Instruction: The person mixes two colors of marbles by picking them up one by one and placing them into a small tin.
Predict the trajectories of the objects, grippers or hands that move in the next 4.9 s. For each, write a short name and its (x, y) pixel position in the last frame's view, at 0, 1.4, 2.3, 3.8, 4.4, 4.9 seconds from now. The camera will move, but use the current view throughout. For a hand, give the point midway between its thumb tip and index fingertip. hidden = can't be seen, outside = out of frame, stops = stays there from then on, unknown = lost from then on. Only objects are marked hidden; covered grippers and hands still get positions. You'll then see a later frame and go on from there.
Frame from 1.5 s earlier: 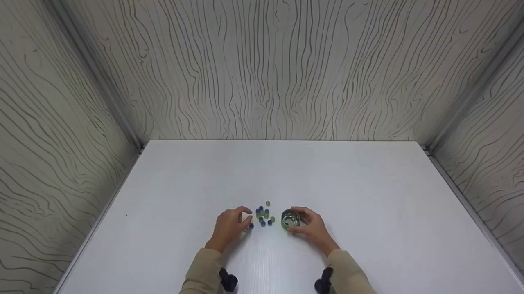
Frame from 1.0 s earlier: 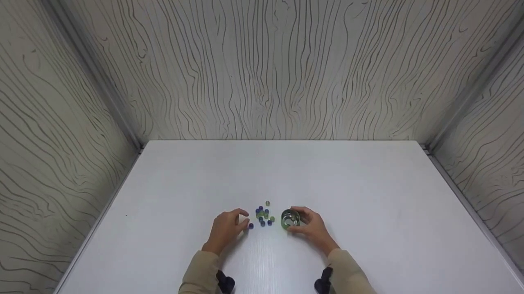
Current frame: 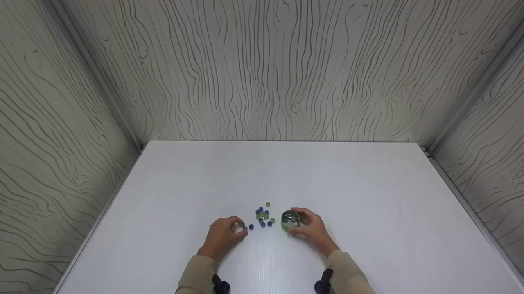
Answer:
clear glass marble: (245, 228) (245, 227) (252, 224) (273, 218) (279, 216) (286, 215)
left hand: (252, 236) (251, 234) (259, 232) (278, 226) (286, 223) (291, 222)

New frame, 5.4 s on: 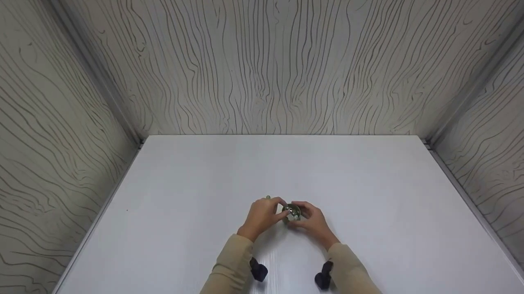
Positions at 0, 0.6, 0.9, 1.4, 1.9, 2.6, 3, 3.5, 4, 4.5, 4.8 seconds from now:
left hand: (293, 215) (294, 216) (295, 216) (293, 217) (290, 217) (284, 218) (280, 217) (274, 216) (269, 216) (265, 218) (263, 219)

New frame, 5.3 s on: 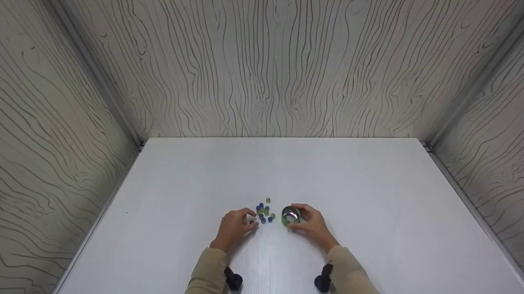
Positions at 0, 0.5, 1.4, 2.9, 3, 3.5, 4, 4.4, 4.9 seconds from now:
blue glass marble: (251, 222) (251, 222) (252, 223) (266, 220) (267, 220) (275, 219) (279, 217) (282, 214) (285, 213)
left hand: (262, 227) (261, 228) (260, 230) (272, 228) (274, 228) (283, 226) (286, 224) (288, 222) (291, 220)

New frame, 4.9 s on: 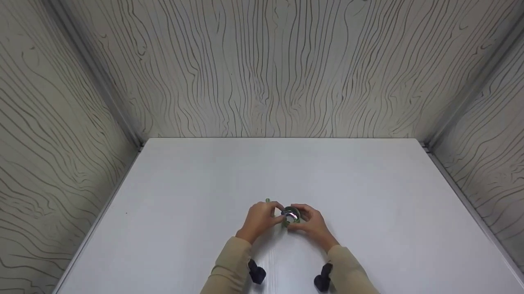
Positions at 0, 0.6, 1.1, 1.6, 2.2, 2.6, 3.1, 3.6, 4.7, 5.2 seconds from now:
left hand: (290, 220) (292, 220) (292, 219) (288, 219) (284, 218) (280, 219) (274, 222) (272, 226) (269, 229) (270, 230)

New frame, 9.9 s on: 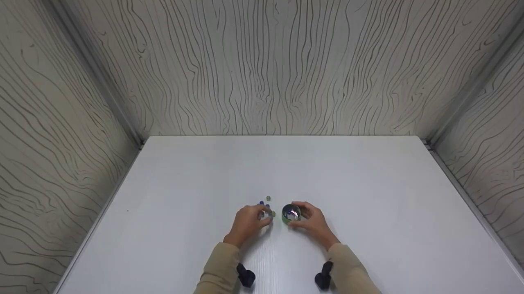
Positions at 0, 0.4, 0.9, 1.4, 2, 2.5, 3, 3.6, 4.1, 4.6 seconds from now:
blue glass marble: (271, 215) (274, 214) (277, 214) (279, 213) (283, 213) (285, 212) (288, 212) stops
left hand: (277, 223) (280, 221) (283, 220) (285, 219) (289, 218) (291, 218) (293, 218) (293, 220) (291, 222) (287, 221)

